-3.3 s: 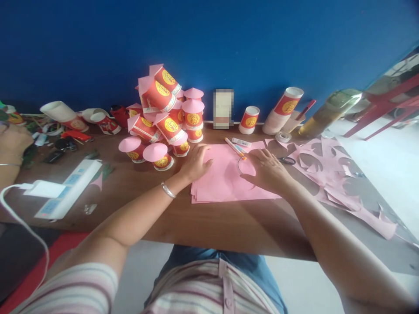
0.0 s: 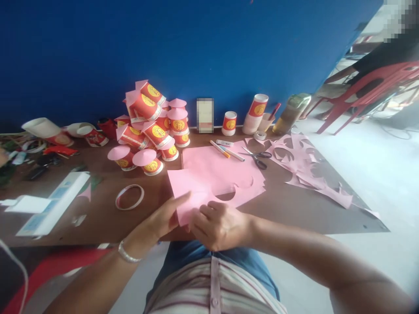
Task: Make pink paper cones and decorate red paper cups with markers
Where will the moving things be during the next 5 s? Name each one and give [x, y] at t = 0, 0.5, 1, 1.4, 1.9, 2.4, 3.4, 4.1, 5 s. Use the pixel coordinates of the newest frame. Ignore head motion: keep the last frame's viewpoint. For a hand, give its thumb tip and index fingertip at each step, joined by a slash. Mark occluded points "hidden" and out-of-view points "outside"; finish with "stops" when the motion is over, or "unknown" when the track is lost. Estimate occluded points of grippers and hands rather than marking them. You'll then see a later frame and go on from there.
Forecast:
pink paper sheet with traced circle: [204, 187] [160, 166] [194, 155] [198, 158] [184, 153] [180, 155] [180, 156] [181, 155] hidden
black-handled scissors: [255, 157] [255, 157] [269, 153] [256, 189] [233, 189] [226, 182] stops
left hand: [195, 191]/[202, 204] [173, 201]/[178, 192] [189, 167]/[189, 164] [222, 177]/[219, 173] [208, 172]/[211, 171] stops
right hand: [193, 226]/[201, 226] [265, 158]/[262, 153] [267, 160]/[265, 154] [257, 205]/[247, 184] [229, 200]/[224, 185] [224, 193]/[218, 184] [224, 193]/[219, 186] [225, 191]/[218, 189] [226, 190]/[219, 184]

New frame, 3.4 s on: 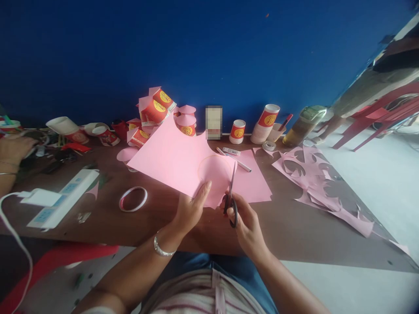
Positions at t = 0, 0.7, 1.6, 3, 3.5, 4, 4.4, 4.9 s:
pink paper sheet with traced circle: [185, 162] [186, 162] hidden [195, 145] [195, 147] [195, 147] [194, 148] [198, 149]
black-handled scissors: [231, 196] [230, 196] [231, 197] [232, 175] [231, 175] [236, 171] [231, 178] [232, 176]
right hand: [227, 207]/[222, 198] [228, 205]/[221, 201] [229, 204]/[222, 196] [231, 179]/[226, 178] [232, 180]/[225, 179] [238, 176]/[231, 176] [232, 184]/[226, 183] [233, 181]/[226, 180]

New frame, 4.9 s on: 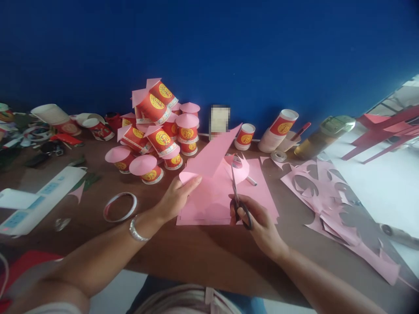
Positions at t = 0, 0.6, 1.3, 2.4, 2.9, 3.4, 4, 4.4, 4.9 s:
pink paper sheet with traced circle: [198, 159] [204, 161] [205, 161] [209, 170] [203, 157] stops
right hand: [238, 205]/[228, 199] [241, 205]/[231, 199] [239, 206]/[230, 198] [238, 205]/[228, 199] [237, 205]/[228, 202] [235, 207]/[228, 207] [235, 207]/[226, 202] stops

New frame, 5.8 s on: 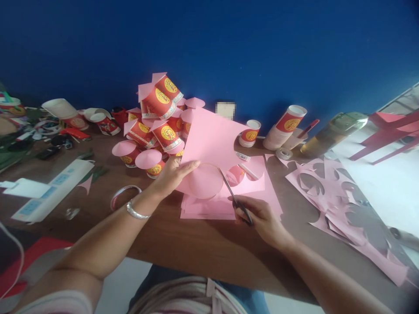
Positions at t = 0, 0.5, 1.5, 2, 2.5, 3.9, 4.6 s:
pink paper sheet with traced circle: [211, 153] [211, 155] [214, 159] [216, 164] [216, 164] [221, 173] [221, 172]
left hand: [201, 163]/[201, 164] [202, 165]/[199, 169] [202, 168]/[197, 171] [202, 172]/[204, 168] [200, 166]/[202, 166] [217, 180]/[218, 167] [216, 179]/[216, 170]
right hand: [235, 205]/[226, 203] [235, 206]/[227, 205] [232, 209]/[227, 210] [232, 210]/[228, 212] [234, 208]/[231, 212] [236, 205]/[227, 203] [236, 204]/[228, 206]

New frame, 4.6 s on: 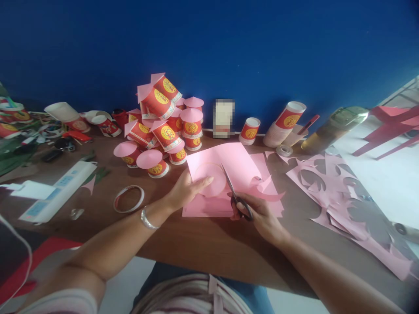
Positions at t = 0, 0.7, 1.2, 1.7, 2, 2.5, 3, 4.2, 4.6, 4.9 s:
left hand: [216, 177]/[216, 168] [214, 176]/[216, 166] [213, 173]/[212, 162] [211, 172]/[210, 163] [210, 172]/[209, 164] [211, 175]/[210, 159] [209, 171]/[208, 154] [209, 170]/[210, 159] [209, 174]/[211, 165] [210, 173]/[211, 167]

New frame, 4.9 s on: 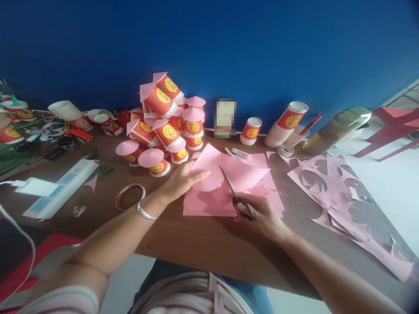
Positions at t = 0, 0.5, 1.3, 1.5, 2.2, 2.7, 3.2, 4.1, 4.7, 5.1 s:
pink paper sheet with traced circle: [221, 170] [222, 170] [220, 170] [220, 171] [218, 172] [218, 172] [208, 140] [222, 176] [221, 181] [221, 182]
black-handled scissors: [235, 195] [235, 196] [235, 196] [235, 197] [234, 197] [235, 197] [236, 206] [240, 199] stops
left hand: [211, 172]/[212, 167] [211, 174]/[212, 171] [211, 171]/[210, 169] [212, 174]/[210, 173] [212, 175]/[211, 174] [210, 171]/[202, 177] [198, 135]/[193, 129] [226, 171]/[222, 157] [228, 176]/[227, 160] [227, 177]/[226, 160]
right hand: [237, 201]/[230, 204] [235, 203]/[229, 205] [237, 202]/[231, 205] [234, 204]/[230, 206] [236, 203]/[231, 206] [235, 204]/[229, 205] [242, 224]/[227, 212] [244, 210]/[232, 206] [241, 208]/[235, 211] [241, 208]/[236, 212]

